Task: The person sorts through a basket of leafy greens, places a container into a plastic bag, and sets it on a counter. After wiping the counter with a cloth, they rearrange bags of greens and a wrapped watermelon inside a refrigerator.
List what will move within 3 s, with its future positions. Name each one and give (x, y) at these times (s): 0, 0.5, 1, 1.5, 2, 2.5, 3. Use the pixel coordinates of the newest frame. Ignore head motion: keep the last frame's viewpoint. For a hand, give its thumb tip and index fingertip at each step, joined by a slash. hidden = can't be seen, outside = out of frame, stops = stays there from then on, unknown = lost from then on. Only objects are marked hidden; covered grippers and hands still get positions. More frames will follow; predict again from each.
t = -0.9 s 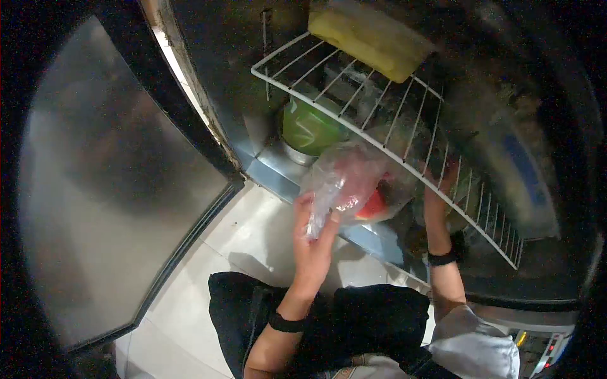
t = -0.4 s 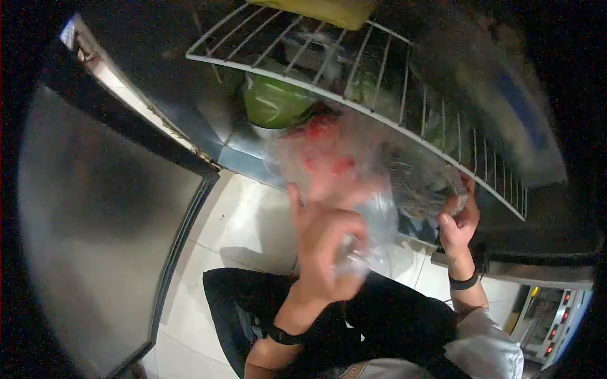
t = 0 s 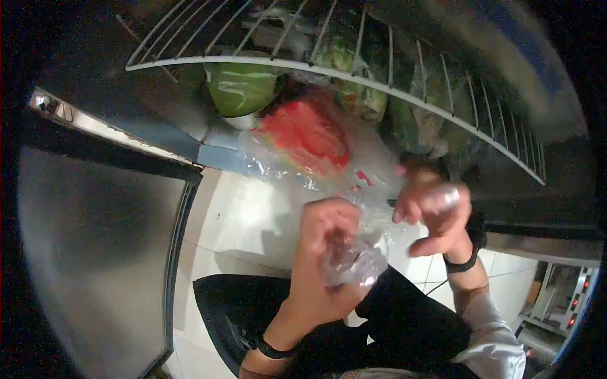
watermelon piece in clear plastic bag: (308, 140) (307, 139) (308, 142) (302, 144) (314, 141) (305, 118) (314, 123)
left hand: (369, 264)/(353, 227) (351, 219)/(344, 184) (359, 221)/(353, 213) (330, 195)/(335, 193) (268, 189)/(271, 183) (300, 271)/(298, 255) (326, 291)/(326, 283)
right hand: (408, 264)/(412, 206) (359, 219)/(351, 190) (355, 172)/(350, 155) (363, 189)/(361, 184) (420, 105)/(413, 103) (346, 135)/(339, 101) (401, 183)/(408, 172)

